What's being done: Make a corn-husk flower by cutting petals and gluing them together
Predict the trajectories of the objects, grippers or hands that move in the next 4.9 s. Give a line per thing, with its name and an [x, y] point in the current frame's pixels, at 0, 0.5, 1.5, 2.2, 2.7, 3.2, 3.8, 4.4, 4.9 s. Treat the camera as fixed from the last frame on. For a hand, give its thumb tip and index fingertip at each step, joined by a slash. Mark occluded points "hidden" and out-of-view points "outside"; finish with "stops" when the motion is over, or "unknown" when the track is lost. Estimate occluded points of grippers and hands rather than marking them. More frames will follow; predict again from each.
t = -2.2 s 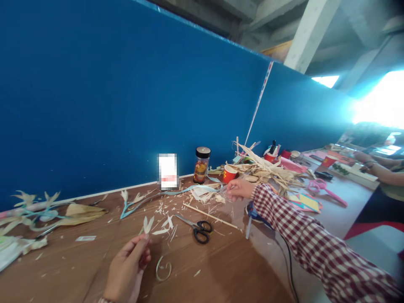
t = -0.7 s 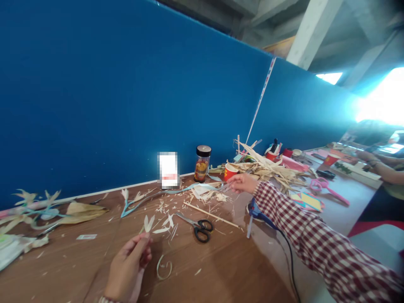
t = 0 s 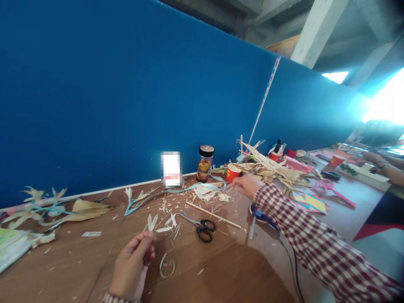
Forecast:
pale corn-husk flower: [152, 224] [152, 224] [154, 225] [154, 224] [154, 224] [154, 225] [154, 225] [158, 226] [160, 227]
right hand: [233, 190]/[231, 187] [233, 187]/[230, 183] [218, 186]/[216, 187] [236, 210]/[235, 212] [234, 201]/[232, 201] [225, 176]/[222, 181] [185, 216]/[181, 217] [166, 235]/[164, 236] [166, 237]/[163, 237]

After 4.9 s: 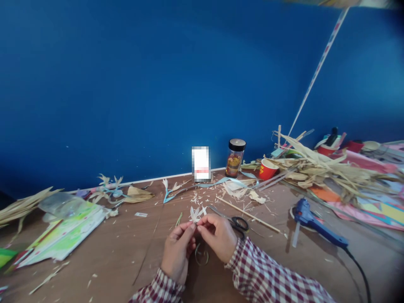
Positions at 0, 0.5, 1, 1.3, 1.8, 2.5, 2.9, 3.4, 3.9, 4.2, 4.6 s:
right hand: [200, 228]/[197, 227] [199, 228]/[197, 228] [199, 228]/[198, 229] [199, 228]/[198, 228] [199, 228]/[198, 229] [200, 228]/[199, 233] [200, 229]/[199, 233] [201, 231]/[199, 235] stops

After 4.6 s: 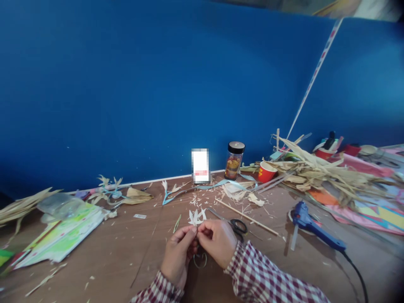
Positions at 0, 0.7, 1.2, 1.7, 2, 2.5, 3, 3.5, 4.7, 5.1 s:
pale corn-husk flower: [194, 220] [203, 223] [203, 224] [157, 204] [158, 205] [187, 217] [190, 219] [192, 218] [198, 232] [197, 231]
narrow greenish corn-husk strip: [177, 223] [177, 223] [177, 223] [176, 225] [175, 225] [190, 237] [195, 233] stops
left hand: [196, 229]/[197, 230] [205, 234]/[203, 237] [205, 234]/[204, 238] [161, 211]/[160, 212] [164, 213]/[163, 213] [189, 223]/[188, 226] [194, 226]/[190, 228] [195, 226]/[192, 228] [200, 230]/[199, 232] [197, 227]/[198, 230]
right hand: [200, 234]/[198, 239] [207, 224]/[205, 231] [207, 224]/[206, 232] [184, 216]/[181, 216] [183, 218]/[182, 218] [195, 232]/[192, 235] [196, 233]/[192, 228] [194, 231]/[191, 228] [201, 227]/[200, 228] [202, 227]/[199, 227]

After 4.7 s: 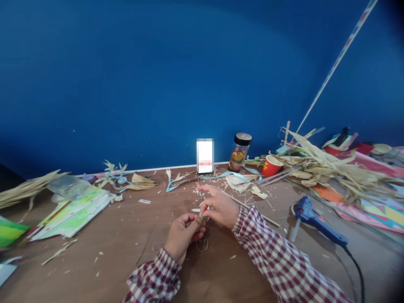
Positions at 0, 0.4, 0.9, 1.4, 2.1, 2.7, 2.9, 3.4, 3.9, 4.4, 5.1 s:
pale corn-husk flower: [201, 219] [200, 218] [200, 216] [201, 216] [203, 213] [203, 213] [202, 212] [200, 208] stops
right hand: [204, 214]/[203, 215] [204, 214]/[202, 214] [205, 213]/[202, 214] [205, 213]/[203, 214] [205, 213]/[203, 214] [204, 214]/[204, 215] [205, 209]/[202, 206] [202, 206]/[200, 201] [203, 203]/[204, 205] [203, 203]/[203, 204] [201, 209]/[203, 201]

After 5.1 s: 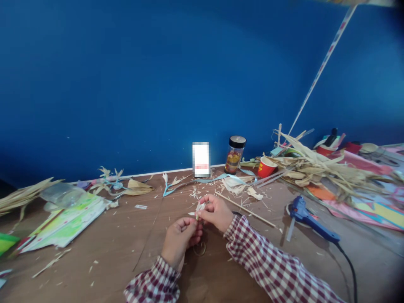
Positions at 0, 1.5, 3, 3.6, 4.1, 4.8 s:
right hand: [197, 213]/[200, 205] [199, 207]/[197, 205] [196, 216]/[197, 217] stops

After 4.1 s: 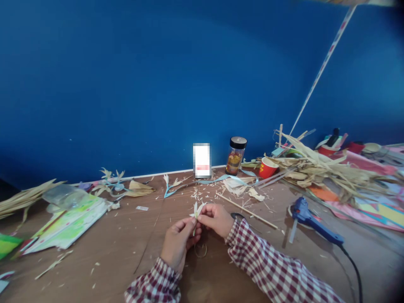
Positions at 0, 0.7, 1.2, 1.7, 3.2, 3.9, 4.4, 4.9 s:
right hand: [197, 217]/[198, 220] [197, 217]/[199, 220] [197, 217]/[198, 220] [196, 217]/[197, 221] [202, 207]/[197, 205] [201, 215]/[197, 215] [201, 215]/[198, 214] [200, 214]/[201, 204]

